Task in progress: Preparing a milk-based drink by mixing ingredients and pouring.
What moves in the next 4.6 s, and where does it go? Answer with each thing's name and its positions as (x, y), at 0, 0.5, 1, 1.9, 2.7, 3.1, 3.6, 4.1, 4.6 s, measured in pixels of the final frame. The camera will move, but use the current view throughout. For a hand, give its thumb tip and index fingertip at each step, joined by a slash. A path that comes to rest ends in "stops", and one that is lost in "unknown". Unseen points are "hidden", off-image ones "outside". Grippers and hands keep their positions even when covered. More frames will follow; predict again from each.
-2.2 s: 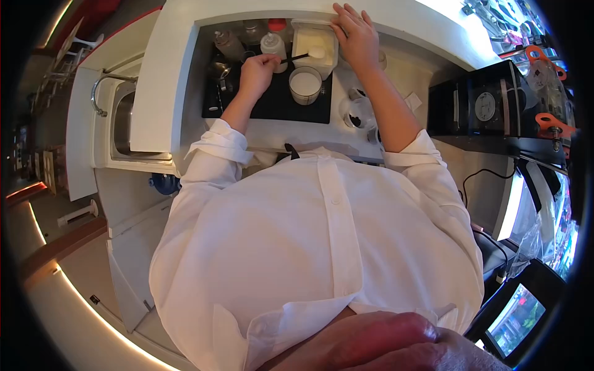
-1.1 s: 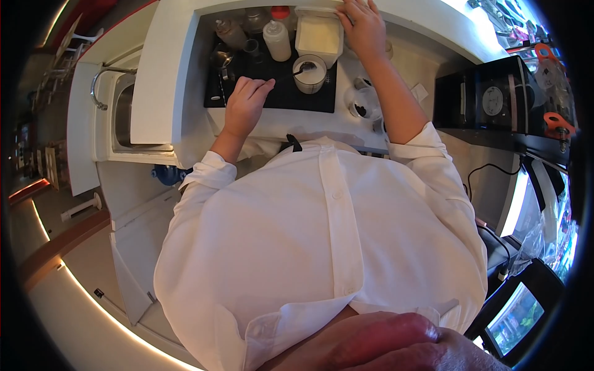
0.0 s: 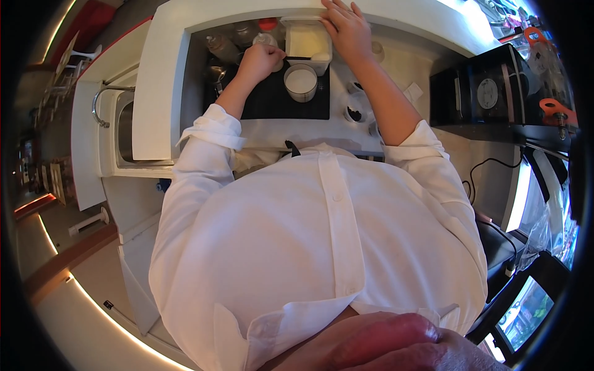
black long-handled measuring spoon: (297, 58) (292, 54) (284, 56) (279, 84) (278, 86) (278, 89) (273, 87) stops
translucent powder container lid: (304, 18) (300, 19) (296, 21) (292, 24) (297, 24) (294, 24) (290, 25) (291, 26) (290, 39)
left hand: (282, 55)/(281, 54) (272, 60)/(274, 61) (265, 66)/(268, 64) (259, 99)/(259, 94) (256, 101)/(256, 96) stops
right hand: (325, 17)/(327, 10) (325, 18)/(327, 11) (324, 17)/(326, 11) (327, 17)/(328, 5) (326, 17)/(327, 5) (324, 18)/(328, 14) (325, 19)/(328, 14) (328, 18)/(328, 3) (326, 30)/(327, 24)

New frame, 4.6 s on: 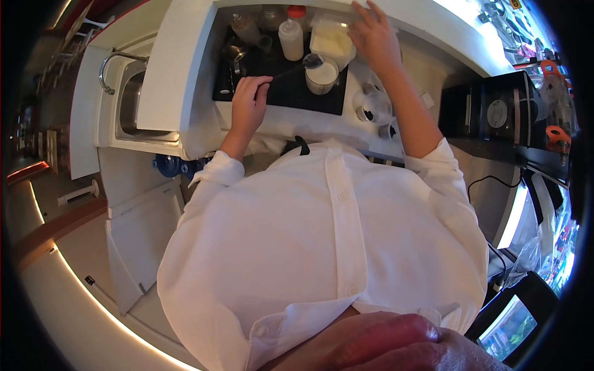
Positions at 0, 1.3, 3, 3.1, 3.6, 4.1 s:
metal bar spoon with fork end: (232, 79) (232, 79) (232, 79) (232, 79) (233, 83) (220, 88)
translucent powder container lid: (332, 26) (333, 38) stops
left hand: (269, 86)/(271, 80) (227, 90)/(217, 78) (105, 25)/(127, 20) (243, 99)/(244, 95) (249, 111)/(248, 104) (222, 114)/(224, 107)
right hand: (353, 27)/(355, 21) (359, 50)/(340, 48) unknown

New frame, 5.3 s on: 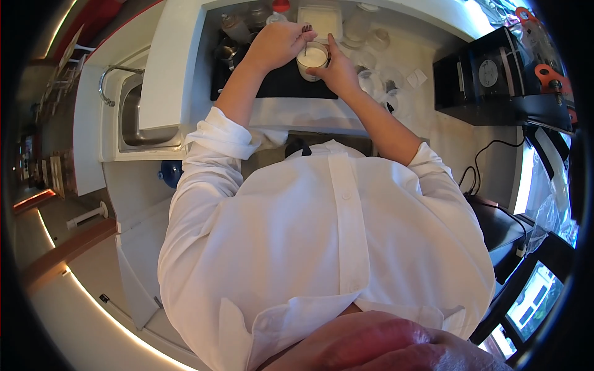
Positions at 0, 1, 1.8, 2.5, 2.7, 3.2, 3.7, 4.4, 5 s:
metal bar spoon with fork end: (305, 42) (316, 45) (317, 40) (312, 34) (312, 35) (311, 29) (302, 43) (314, 36) (315, 32)
left hand: (317, 36)/(311, 35) (325, 40)/(318, 38) (323, 36)/(318, 34) (324, 25)/(318, 27) (322, 24)/(317, 26) (327, 18)/(320, 19) (319, 1)/(302, 10) (326, 36)/(320, 35) (326, 35)/(319, 33)

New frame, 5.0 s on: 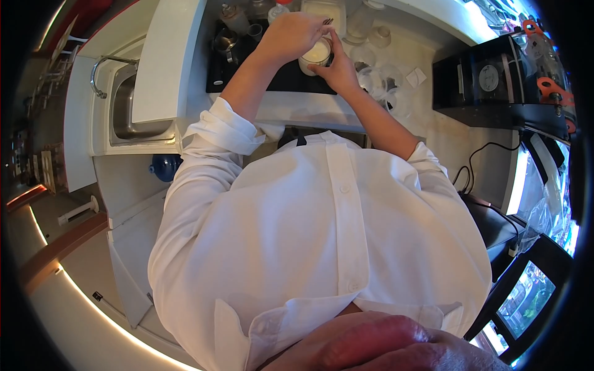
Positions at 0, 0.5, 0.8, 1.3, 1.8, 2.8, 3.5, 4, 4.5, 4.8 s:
right hand: (309, 68)/(336, 30) (307, 73)/(335, 35) (304, 74)/(337, 41) (306, 71)/(327, 44) stops

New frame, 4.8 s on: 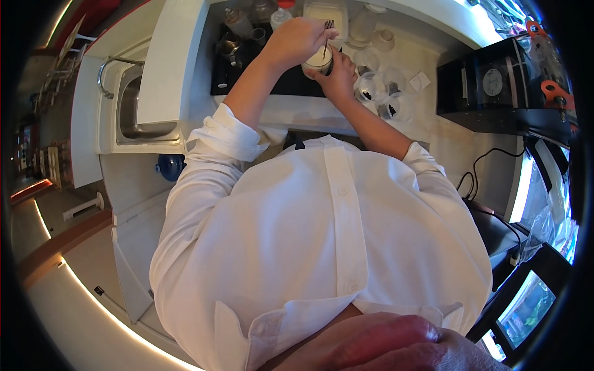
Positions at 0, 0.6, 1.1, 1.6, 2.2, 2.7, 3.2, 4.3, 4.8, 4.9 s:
metal bar spoon with fork end: (327, 40) (325, 35) (317, 36) (321, 37) (322, 29) (325, 31) (326, 31) (346, 40) (352, 28) (349, 28)
left hand: (334, 35)/(325, 33) (333, 36)/(324, 35) (328, 31)/(318, 32) (330, 35)/(321, 35) (329, 30)/(322, 30) (334, 32)/(326, 31) (336, 33)/(326, 31) (351, 47)/(347, 40) (351, 38)/(345, 32) (352, 36)/(346, 30)

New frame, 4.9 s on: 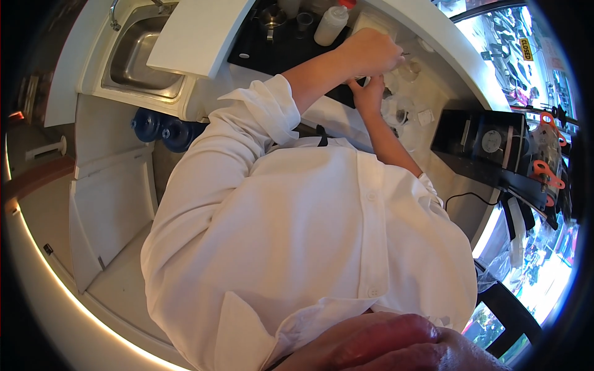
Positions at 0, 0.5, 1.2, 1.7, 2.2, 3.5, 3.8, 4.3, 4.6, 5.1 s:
metal bar spoon with fork end: (402, 55) (394, 52) (386, 55) (380, 60) (381, 53) (385, 53) (381, 58) (379, 55) (380, 50) (381, 50)
left hand: (402, 63)/(397, 54) (398, 63)/(388, 54) (395, 60)/(379, 53) (392, 58)/(380, 52) (391, 55)/(379, 49) (393, 59)/(378, 53) (392, 57)/(378, 51) (389, 54)/(378, 49) stops

